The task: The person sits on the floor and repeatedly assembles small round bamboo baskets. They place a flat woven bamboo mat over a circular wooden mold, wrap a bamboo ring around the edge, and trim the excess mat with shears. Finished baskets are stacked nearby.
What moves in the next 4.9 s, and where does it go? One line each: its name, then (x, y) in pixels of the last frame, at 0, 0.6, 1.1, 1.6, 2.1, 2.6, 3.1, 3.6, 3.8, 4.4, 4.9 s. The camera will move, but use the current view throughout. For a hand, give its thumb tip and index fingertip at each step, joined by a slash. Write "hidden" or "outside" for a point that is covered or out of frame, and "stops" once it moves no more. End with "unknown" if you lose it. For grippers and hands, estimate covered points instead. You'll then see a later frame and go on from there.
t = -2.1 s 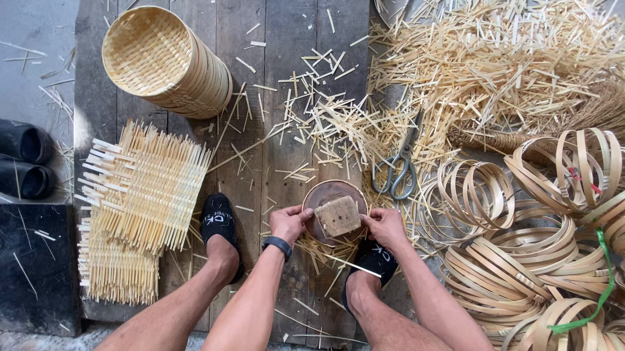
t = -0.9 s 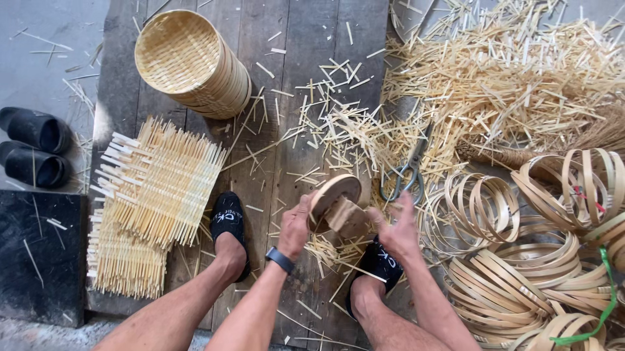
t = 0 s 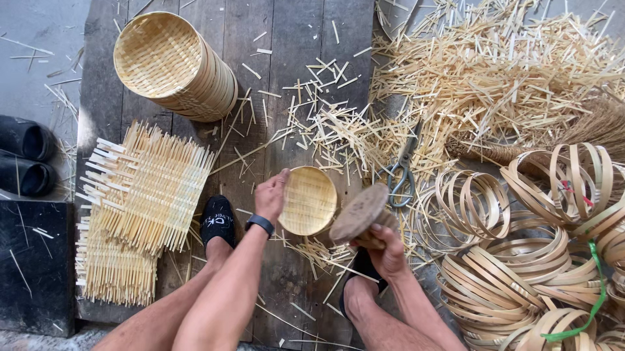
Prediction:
round wooden mold with block handle: (360, 215) (355, 238) (356, 237) (355, 237) (329, 214) (324, 208) (324, 208) hidden hidden hidden hidden
small round bamboo basket: (306, 201) (305, 172) (141, 53) stops
woven bamboo mat: (150, 185) (150, 185) (150, 185) (150, 185) (150, 185) (152, 190) (280, 183) (323, 209) (318, 206) stops
left hand: (286, 170)/(289, 179) (297, 205)/(306, 195) (161, 98)/(173, 89) (162, 99)/(175, 85) (302, 202)/(304, 196) (192, 212)/(170, 192) (278, 221)/(287, 201) (290, 212)/(264, 189) (287, 204)/(284, 196) (281, 188)/(236, 170) (334, 207)/(328, 187)
right hand: (373, 229)/(371, 234) (367, 253)/(367, 227) (370, 251)/(369, 228) (370, 248)/(370, 226) (362, 206)/(348, 203) (361, 217)/(353, 224) (392, 203)/(360, 204) (358, 211)/(361, 202) (355, 208)/(361, 200) (490, 214)/(493, 213) (510, 237)/(511, 232)

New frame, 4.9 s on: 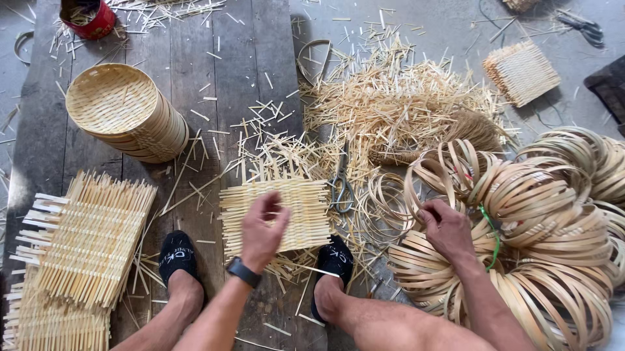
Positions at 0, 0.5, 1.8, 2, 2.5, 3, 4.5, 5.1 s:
bamboo ring: (415, 200) (360, 220) (332, 282) (299, 217) (294, 224) (275, 201) (290, 206) (287, 210)
left hand: (290, 208)/(282, 194) (297, 205)/(307, 210) (262, 191)/(276, 240) (233, 185)/(261, 183) (246, 183)/(244, 205) (225, 181)/(238, 192) (260, 210)/(255, 206) (257, 215)/(251, 210)
right hand: (422, 213)/(423, 211) (420, 221)/(420, 217) (279, 237)/(282, 228) (335, 167)/(321, 171) (331, 178)/(323, 204) (317, 189)/(319, 182) (319, 197)/(321, 193) (316, 201)/(321, 196)

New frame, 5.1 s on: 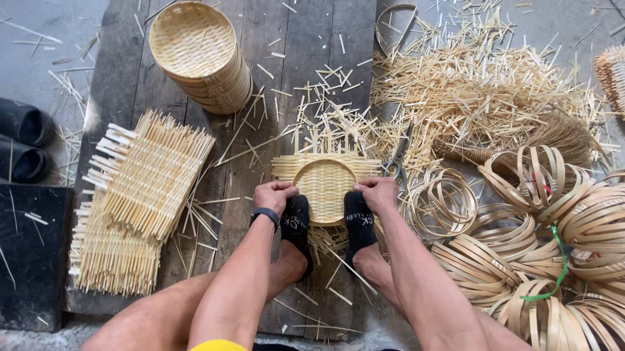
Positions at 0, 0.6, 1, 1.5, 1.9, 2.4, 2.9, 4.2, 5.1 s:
woven bamboo mat: (325, 187) (330, 175) (326, 179) (329, 184) (331, 179) (339, 197) (337, 189) (335, 192) (339, 183)
grey-handled metal shears: (396, 162) (396, 162) (396, 162) (396, 162) (396, 162) (396, 162) (401, 164) (391, 164) (393, 182)
left hand: (294, 189)/(290, 184) (325, 159)/(326, 155) (323, 157)/(322, 156) (324, 156)/(320, 163) (330, 177)/(323, 152) (323, 217)/(319, 202) (349, 204)/(315, 168) (339, 216)/(336, 176) (353, 205)/(325, 173)
right hand: (357, 187)/(362, 183) (312, 209)/(315, 168) (329, 175)/(330, 158) (335, 157)/(330, 158) (430, 157)/(428, 161) (384, 197)/(399, 191) (383, 202)/(401, 192) (372, 190)/(387, 200) (392, 203)/(400, 205)

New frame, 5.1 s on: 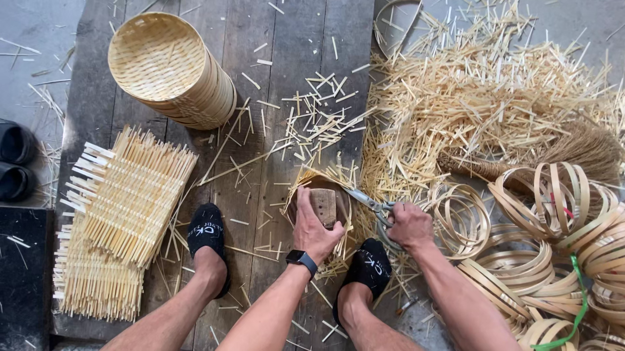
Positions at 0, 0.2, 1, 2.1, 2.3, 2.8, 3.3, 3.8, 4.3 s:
left hand: (339, 223)/(307, 188) (338, 228)/(316, 186) (332, 225)/(317, 186) (315, 229)/(339, 198) (337, 235)/(323, 187) (327, 236)/(326, 187) (336, 227)/(308, 183) (325, 225)/(319, 183) (336, 225)/(332, 191)
right hand: (389, 213)/(398, 214) (376, 215)/(394, 207) (384, 214)/(399, 210) (374, 208)/(387, 204) (389, 208)/(397, 203) (389, 210)/(398, 204) (381, 214)/(393, 202) (380, 208)/(394, 203) (372, 213)/(389, 200)

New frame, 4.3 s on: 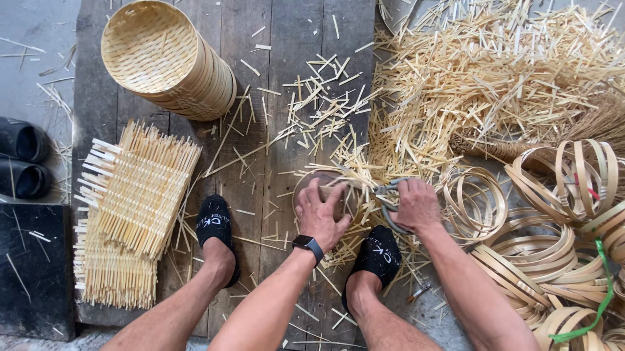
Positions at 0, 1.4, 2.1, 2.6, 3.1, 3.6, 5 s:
round wooden mold with block handle: (326, 200) (339, 218) (335, 218) (335, 215) (332, 198) (348, 199) (362, 229)
woven bamboo mat: (326, 200) (339, 215) (336, 216) (336, 216) (332, 198) (336, 197) (314, 164)
bamboo ring: hidden (339, 213) (336, 216) (336, 216) (332, 198) (339, 197) (314, 164)
grey-handled metal shears: (383, 193) (405, 173) stops
left hand: (347, 219)/(342, 184) (337, 189)/(327, 182) (309, 195)/(303, 194) (307, 203)/(304, 201) (322, 219)/(325, 219) (325, 207)/(323, 188) (308, 204)/(317, 190)
right hand: (386, 204)/(404, 191) (362, 204)/(365, 198) (362, 220)/(365, 218) (363, 215)/(364, 214) (352, 216)/(351, 222) (346, 209)/(367, 188) (394, 227)/(368, 217)

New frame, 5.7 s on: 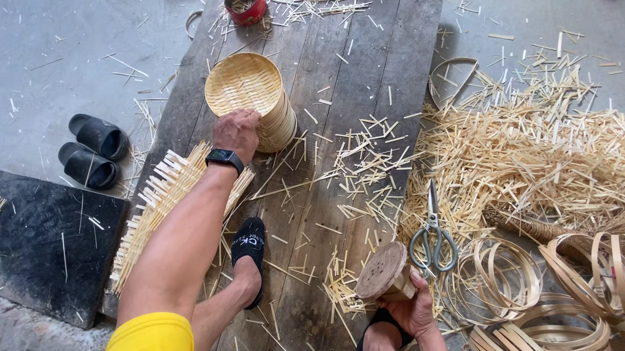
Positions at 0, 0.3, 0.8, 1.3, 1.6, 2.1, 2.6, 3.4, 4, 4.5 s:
round wooden mold with block handle: (385, 272) (384, 272) (361, 255) (355, 251) (354, 244) (354, 244) (354, 244) (354, 244) hidden hidden
woven bamboo mat: (244, 86) (244, 87) (247, 91) (247, 91) (247, 91) (256, 81) stops
bamboo ring: (244, 86) (244, 87) (247, 91) (247, 91) (247, 91) (256, 81) stops
woven bamboo mat: (179, 195) (179, 195) (179, 195) (179, 195) (179, 195) (179, 195) (179, 195) (197, 189) (373, 247) (369, 246)
left hand: (245, 119)/(257, 118) (246, 121)/(257, 116) (346, 240)/(351, 242) (339, 239)/(334, 231) (243, 145)/(233, 141) (217, 81)/(216, 78) (216, 82)/(221, 80) (191, 200)/(193, 206) (352, 293)/(362, 279) (337, 237)/(328, 225)
right hand: (415, 273)/(391, 265) (415, 274)/(390, 266) (392, 256)/(375, 242) (388, 249)/(379, 247) (392, 217)/(401, 197) (276, 75)/(272, 62) (282, 80)/(276, 63) (438, 299)/(433, 289) (417, 254)/(407, 246) (400, 254)/(404, 246)

